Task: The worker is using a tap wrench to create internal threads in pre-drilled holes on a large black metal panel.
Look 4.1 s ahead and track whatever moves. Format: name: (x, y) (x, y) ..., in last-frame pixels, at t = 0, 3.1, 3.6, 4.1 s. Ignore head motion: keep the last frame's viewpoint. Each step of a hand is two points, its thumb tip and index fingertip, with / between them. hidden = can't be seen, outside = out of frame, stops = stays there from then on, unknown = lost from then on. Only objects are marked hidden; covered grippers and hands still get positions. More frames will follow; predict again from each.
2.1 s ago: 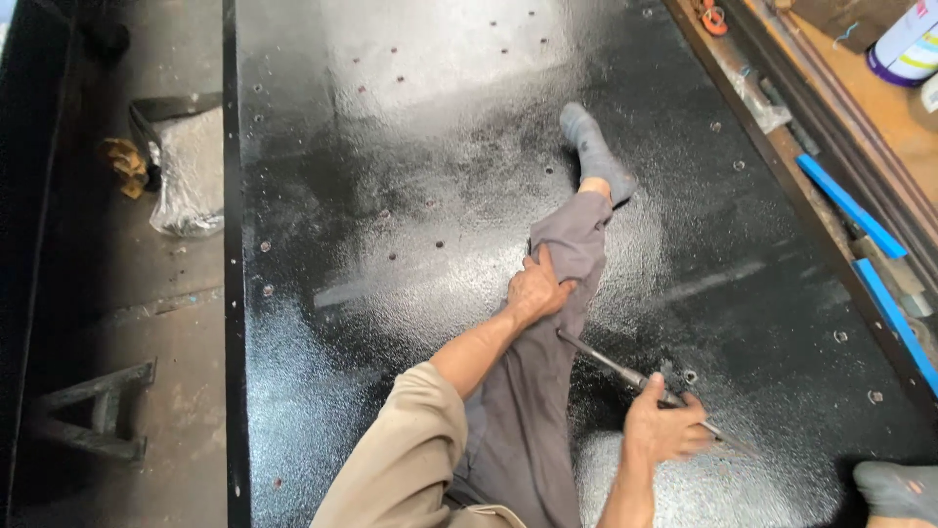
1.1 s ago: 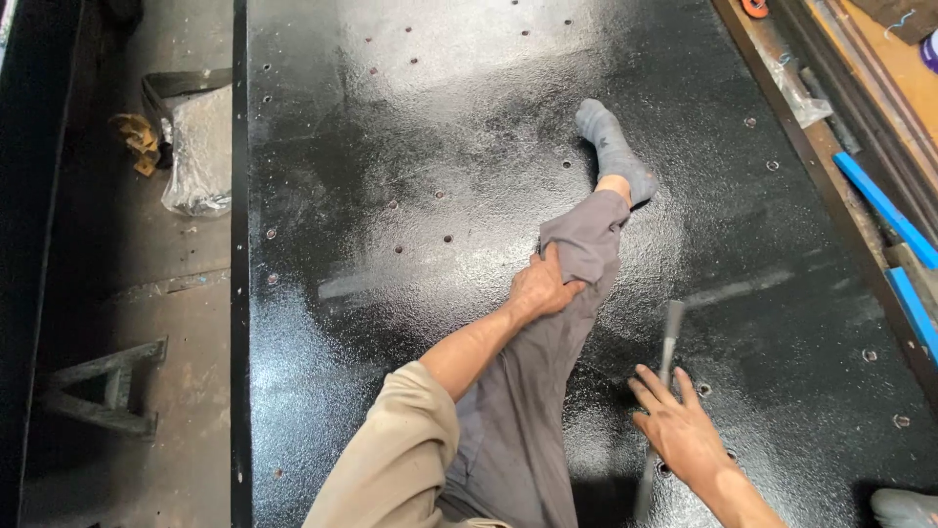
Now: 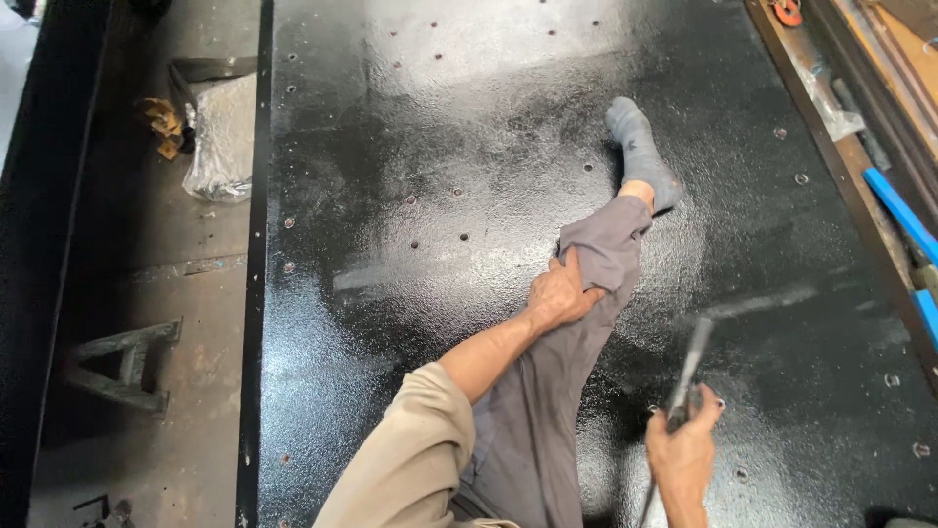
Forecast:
metal tap wrench with gold tap: (676, 415) hidden outside outside
left hand: (603, 292)/(566, 243) (457, 388)/(462, 348) (479, 369)/(467, 324) (670, 320)/(660, 288)

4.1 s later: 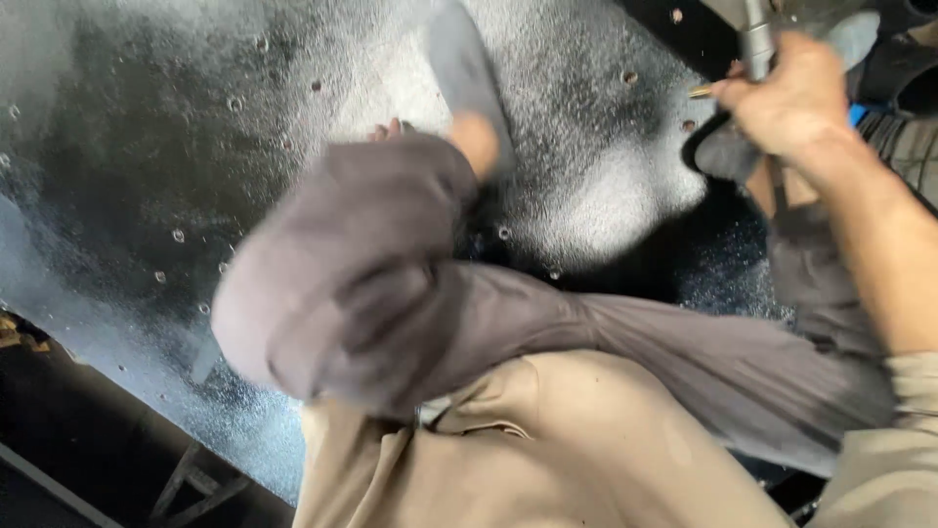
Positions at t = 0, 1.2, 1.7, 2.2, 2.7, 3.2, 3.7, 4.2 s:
metal tap wrench with gold tap: (758, 51) (626, 111) (646, 81) (640, 67) (630, 106) (673, 91) (633, 116) (631, 130)
left hand: (428, 165)/(400, 135) (492, 100)/(476, 69) (497, 78)/(486, 62) (603, 179)/(610, 185) (550, 106)/(548, 110) (606, 169)/(614, 188) (561, 133)/(559, 141) outside
right hand: (719, 91)/(747, 76) (644, 115)/(630, 102) (626, 93)/(636, 86) (645, 63)/(673, 25) (656, 129)/(652, 113) (641, 74)/(636, 92) (658, 122)/(683, 90) (623, 203)/(654, 150)

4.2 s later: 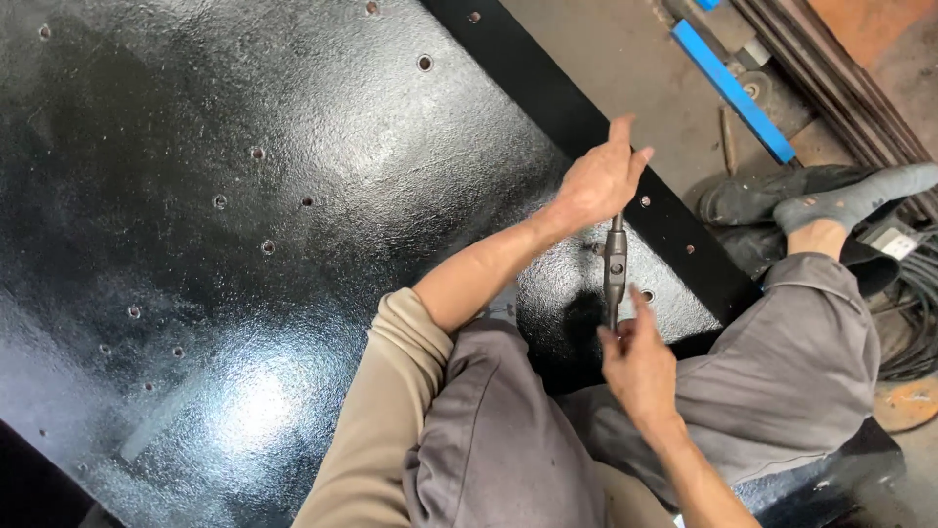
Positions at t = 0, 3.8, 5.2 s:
metal tap wrench with gold tap: (616, 267) (602, 276) (614, 219)
left hand: (644, 152)/(621, 114) (694, 358)/(678, 343) (624, 142)/(623, 134)
right hand: (600, 333)/(635, 288) (598, 396)/(611, 370) (586, 272)/(602, 263)

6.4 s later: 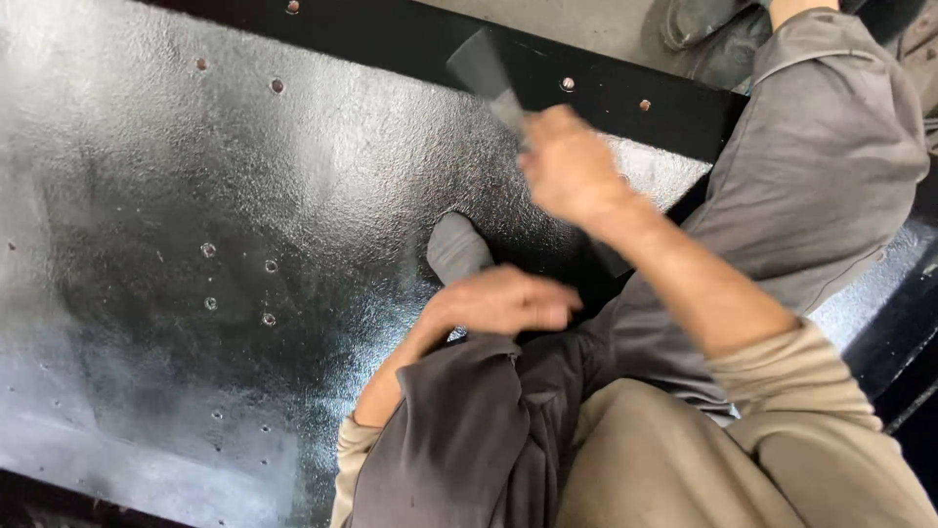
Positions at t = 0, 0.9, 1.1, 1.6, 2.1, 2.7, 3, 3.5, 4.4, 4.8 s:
metal tap wrench with gold tap: (525, 132) (537, 213) (576, 190) (595, 200) (587, 218) (596, 210) (601, 216) (601, 220) (640, 149) (605, 183)
left hand: (548, 295)/(553, 278) (465, 239)/(454, 208) (536, 256)/(531, 219) (540, 249)/(540, 221) (578, 250)/(577, 226) (566, 228)/(574, 198) (575, 236)/(597, 194) (577, 261)/(581, 213) (594, 242)/(597, 199) (565, 214)/(570, 202)
right hand: (531, 170)/(530, 151) (573, 284)/(590, 257) (574, 232)/(594, 181) (611, 254)/(582, 232) (601, 218)/(593, 181) (613, 250)/(586, 226) (586, 255)/(602, 205) (620, 220)/(595, 186) (628, 185)/(653, 140) (570, 207)/(598, 164)

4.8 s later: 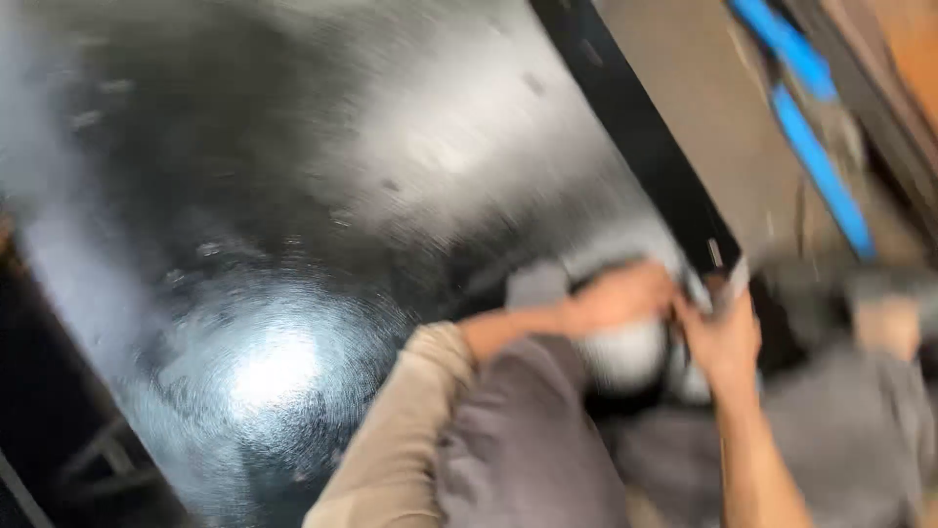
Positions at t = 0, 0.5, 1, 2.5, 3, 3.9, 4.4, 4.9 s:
metal tap wrench with gold tap: (723, 293) (825, 236) (788, 221) (796, 272) (802, 216) (768, 248) (785, 263) (770, 277)
left hand: (666, 297)/(673, 290) (647, 259)/(660, 233) (630, 268)/(641, 253) (744, 348)/(735, 360) (710, 275)/(714, 294) (698, 250)/(704, 258) (644, 200)/(640, 167) (631, 210)/(634, 172)
right hand: (682, 293)/(724, 276) (788, 247)/(825, 222) (770, 242)/(777, 222) (815, 278)/(793, 250) (765, 238)/(773, 233) (795, 232)/(800, 223) (728, 286)/(754, 272) (718, 320)/(717, 273)

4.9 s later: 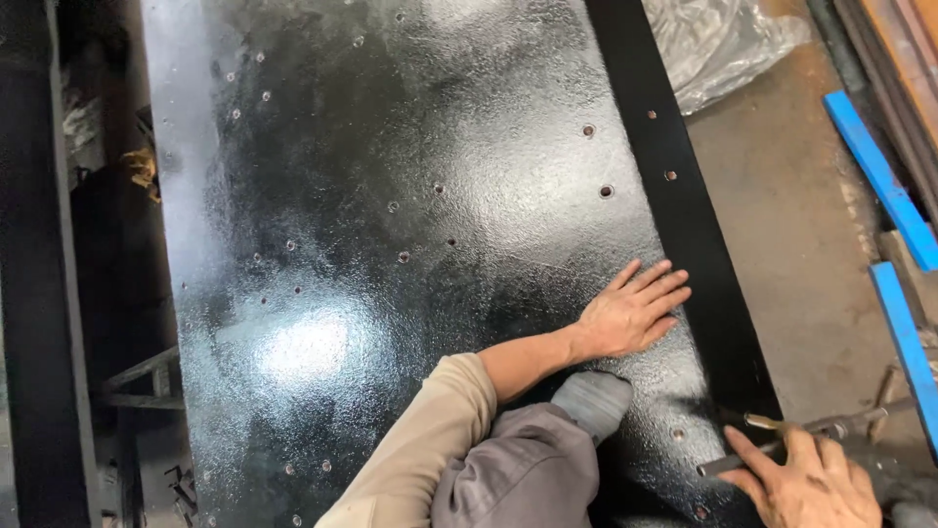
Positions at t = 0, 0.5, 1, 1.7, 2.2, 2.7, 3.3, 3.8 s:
metal tap wrench with gold tap: (796, 441) (821, 443) (830, 415) (809, 413) (790, 412) (825, 407) (825, 426) hidden
right hand: (727, 464)/(741, 415) (814, 366)/(822, 405) (837, 438)/(897, 408) unknown

